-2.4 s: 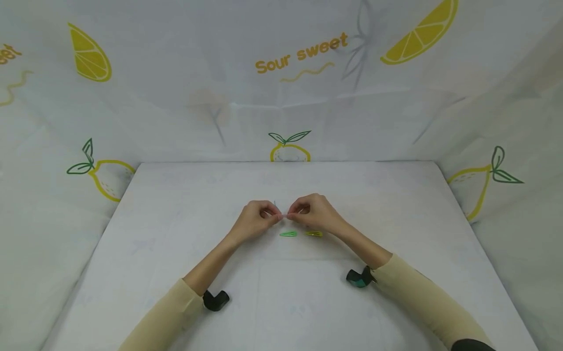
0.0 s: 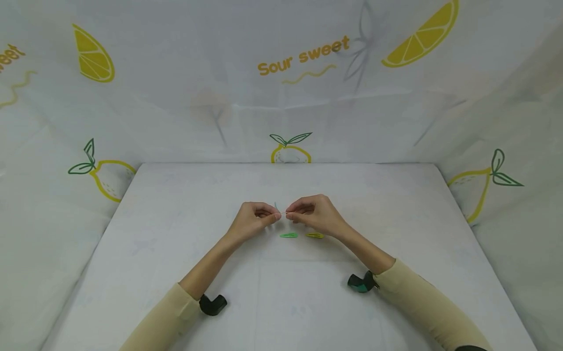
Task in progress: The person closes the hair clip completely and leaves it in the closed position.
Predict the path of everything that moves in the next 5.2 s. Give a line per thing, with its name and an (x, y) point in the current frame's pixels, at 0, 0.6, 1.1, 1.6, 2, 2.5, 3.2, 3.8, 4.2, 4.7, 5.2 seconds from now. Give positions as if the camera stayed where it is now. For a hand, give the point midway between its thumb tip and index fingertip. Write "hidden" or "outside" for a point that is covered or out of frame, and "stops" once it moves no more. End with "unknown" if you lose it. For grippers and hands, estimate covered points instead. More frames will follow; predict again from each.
pink hair clip: (284, 214) (285, 215) (286, 215) (286, 218) (285, 220) (286, 222) (287, 225) stops
left hand: (286, 218) (286, 218) (287, 219) (284, 223) (283, 226) (284, 227) (286, 229) stops
right hand: (294, 217) (296, 216) (298, 218) (298, 221) (297, 224) stops

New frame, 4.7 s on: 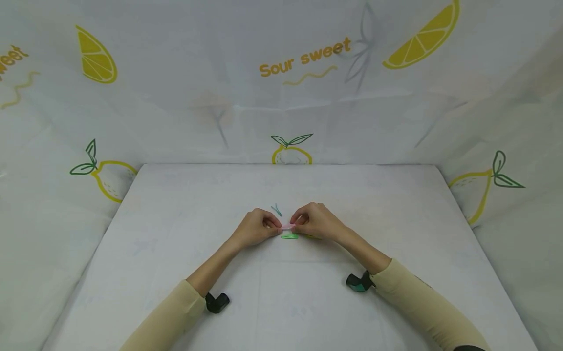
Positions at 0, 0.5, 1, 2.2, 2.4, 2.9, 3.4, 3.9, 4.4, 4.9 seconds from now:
left hand: (287, 232) (287, 232) (287, 230) (279, 212) stops
right hand: (299, 229) (298, 229) (296, 228) (286, 215) stops

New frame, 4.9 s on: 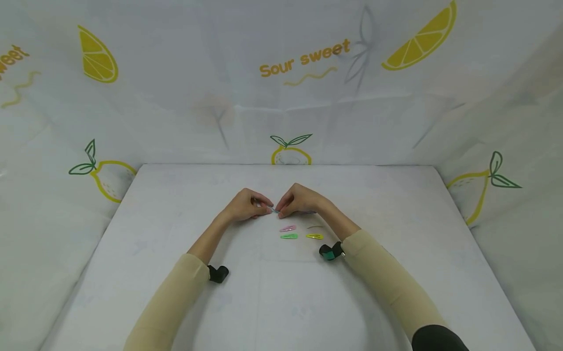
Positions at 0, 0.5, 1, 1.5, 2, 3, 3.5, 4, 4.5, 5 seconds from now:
light blue hair clip: (274, 210) (275, 211) (275, 210) (277, 206) (282, 201) (287, 204) stops
left hand: (278, 210) (277, 210) (277, 210) (279, 208) (283, 203) (289, 208) (290, 209) (288, 209) stops
right hand: (284, 214) (285, 213) (286, 212) (288, 207) (292, 202) (299, 208) stops

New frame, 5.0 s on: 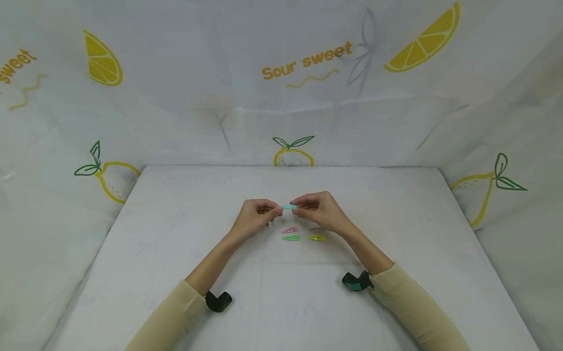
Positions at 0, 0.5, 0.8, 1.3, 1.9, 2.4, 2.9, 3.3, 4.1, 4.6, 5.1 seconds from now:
light blue hair clip: (289, 207) (287, 210) (287, 211) (287, 214) (286, 218) (287, 220) stops
left hand: (288, 212) (286, 214) (286, 217) (285, 219) (283, 223) stops
right hand: (299, 210) (300, 213) (300, 213) (301, 216) (299, 220) stops

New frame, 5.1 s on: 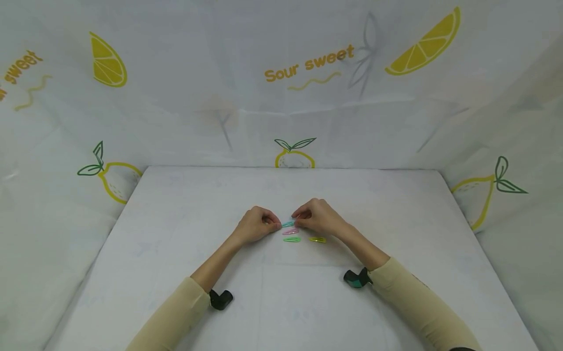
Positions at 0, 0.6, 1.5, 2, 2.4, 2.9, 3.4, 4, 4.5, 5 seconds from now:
white hair clip: hidden hidden (318, 230) (318, 230) (318, 230) (318, 230) (319, 230) (319, 228) (318, 227) (317, 218)
left hand: (286, 227) (287, 224) (306, 224) (316, 225) (319, 228) (320, 231) (320, 232) (320, 231) (321, 229) (319, 221)
right hand: (300, 222) (304, 220) (319, 221) (327, 225) (330, 230) (331, 232) (332, 232) (331, 231) (332, 229) (330, 222)

